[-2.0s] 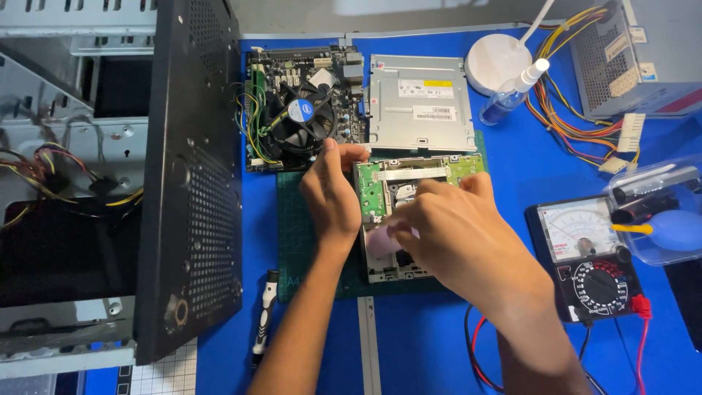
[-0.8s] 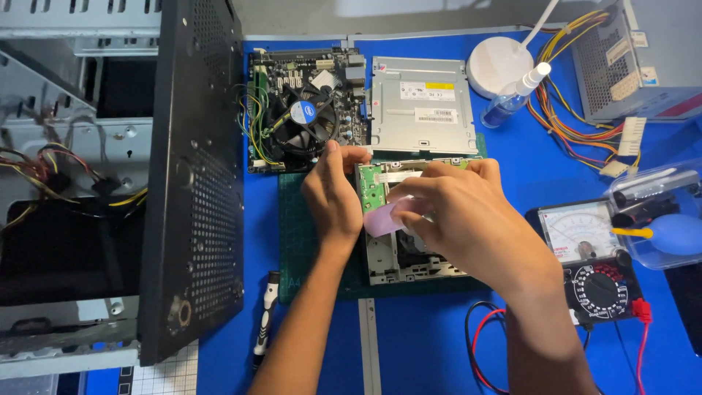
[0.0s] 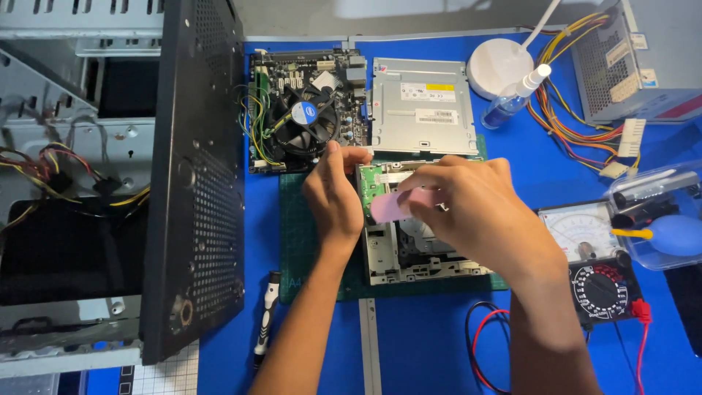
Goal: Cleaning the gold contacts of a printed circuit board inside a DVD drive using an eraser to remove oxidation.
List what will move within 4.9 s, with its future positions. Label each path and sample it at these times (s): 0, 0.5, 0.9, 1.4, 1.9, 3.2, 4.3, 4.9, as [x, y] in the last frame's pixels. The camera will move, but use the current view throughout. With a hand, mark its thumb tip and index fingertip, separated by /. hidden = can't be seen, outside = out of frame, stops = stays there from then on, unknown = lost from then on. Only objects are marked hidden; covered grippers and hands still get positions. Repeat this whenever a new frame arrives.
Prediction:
pink cleaning brush: [397, 205] [392, 217] [393, 213] [390, 195] [387, 179] [383, 191] [390, 204] [400, 192]
right hand: [417, 201]/[399, 208] [406, 214]/[390, 214] [406, 206]/[391, 210] [406, 197]/[392, 200] [402, 185]/[388, 176] [387, 201]/[379, 178] [403, 215]/[383, 200] [409, 202]/[391, 185]

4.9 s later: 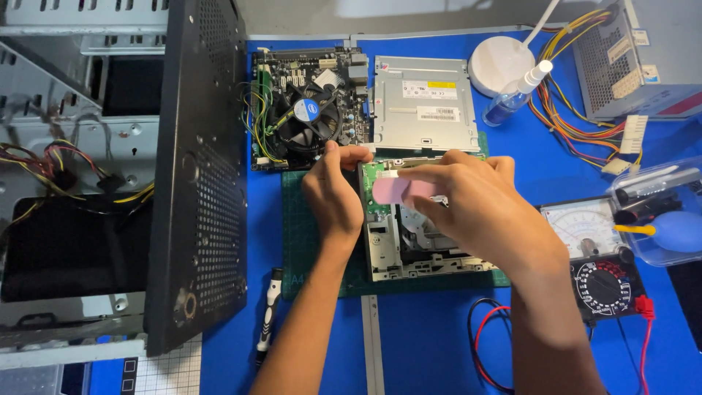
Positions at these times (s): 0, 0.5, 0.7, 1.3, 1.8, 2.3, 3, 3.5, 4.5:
pink cleaning brush: [400, 190] [398, 192] [399, 203] [393, 183] [387, 179] [384, 182] [387, 173] [389, 194] [396, 210]
right hand: [410, 200]/[392, 183] [411, 201]/[391, 184] [409, 210]/[390, 191] [405, 191]/[389, 177] [397, 193]/[384, 164] [391, 191]/[379, 167] [394, 185]/[380, 165] [398, 202]/[385, 176] [411, 219]/[385, 200]

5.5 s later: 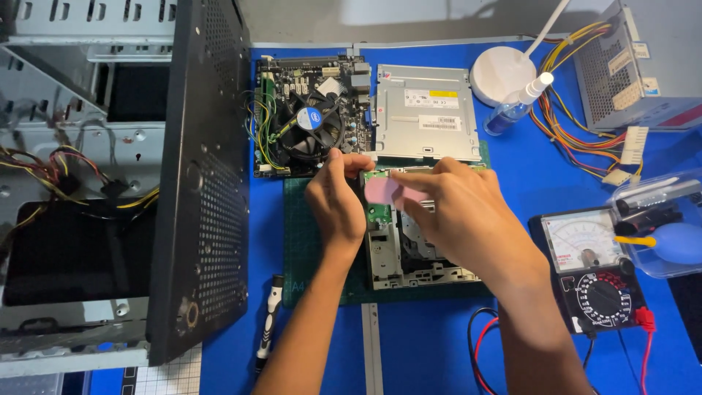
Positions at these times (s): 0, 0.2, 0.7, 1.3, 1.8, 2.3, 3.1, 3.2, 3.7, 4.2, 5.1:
pink cleaning brush: [393, 191] [392, 177] [391, 179] [388, 182] [386, 175] [390, 177] [390, 183] [385, 188] [386, 200] [396, 212] [401, 187]
right hand: [402, 199]/[390, 173] [402, 189]/[394, 161] [400, 191]/[386, 166] [397, 195]/[385, 165] [396, 187]/[382, 161] [396, 189]/[393, 165] [397, 193]/[387, 176] [392, 200]/[381, 175] [392, 207]/[379, 187] [410, 219]/[408, 219] [412, 197]/[394, 181]

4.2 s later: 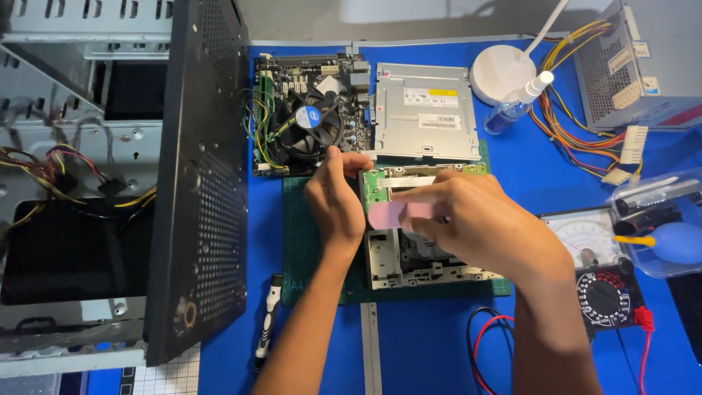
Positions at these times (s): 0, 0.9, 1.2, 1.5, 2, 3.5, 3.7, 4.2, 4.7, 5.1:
pink cleaning brush: [396, 213] [402, 188] [402, 174] [402, 178] [438, 196] [424, 239] [427, 245] [425, 236] [425, 246] [428, 242]
right hand: [410, 220]/[408, 220] [413, 198]/[395, 182] [409, 185]/[396, 168] [408, 188]/[401, 166] [444, 204]/[438, 195] [435, 244]/[418, 245] [412, 252]/[426, 258] [440, 230]/[417, 252] [428, 247]/[425, 254] [440, 236]/[429, 252]

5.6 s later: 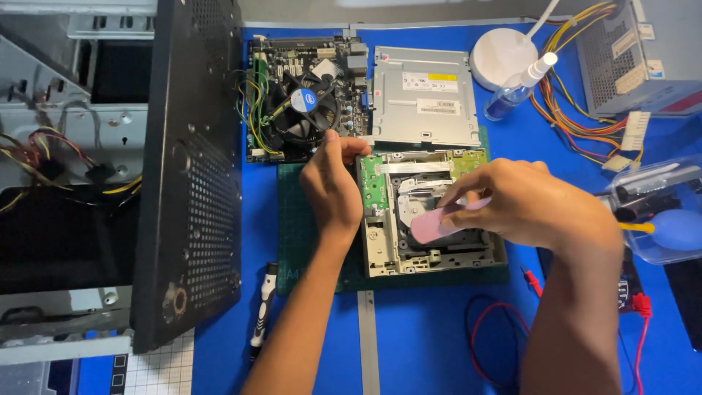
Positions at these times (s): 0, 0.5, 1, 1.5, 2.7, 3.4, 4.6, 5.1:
pink cleaning brush: [438, 223] [424, 235] [432, 223] [428, 225] [438, 237] [468, 237] [451, 245] [431, 250]
right hand: [438, 225]/[440, 226] [425, 236]/[424, 237] [433, 225]/[431, 224] [432, 229]/[425, 224] [440, 239]/[444, 238] [475, 234]/[471, 235] [452, 248]/[462, 244] [436, 251]/[439, 246]

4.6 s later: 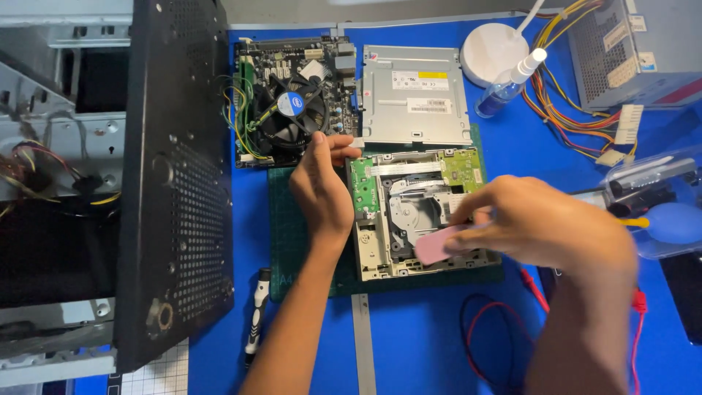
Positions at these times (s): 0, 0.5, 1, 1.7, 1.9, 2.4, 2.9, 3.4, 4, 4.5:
pink cleaning brush: [442, 244] [422, 249] [433, 254] [468, 249] [463, 249] [463, 238] [480, 214] [452, 218] [462, 214] [452, 199]
right hand: [443, 247]/[453, 242] [427, 251]/[431, 245] [434, 261]/[450, 260] [471, 249]/[480, 245] [471, 243]/[473, 254] [468, 233]/[477, 242] [483, 205]/[495, 214] [460, 210]/[466, 221] [465, 206]/[480, 223] [458, 194]/[471, 197]

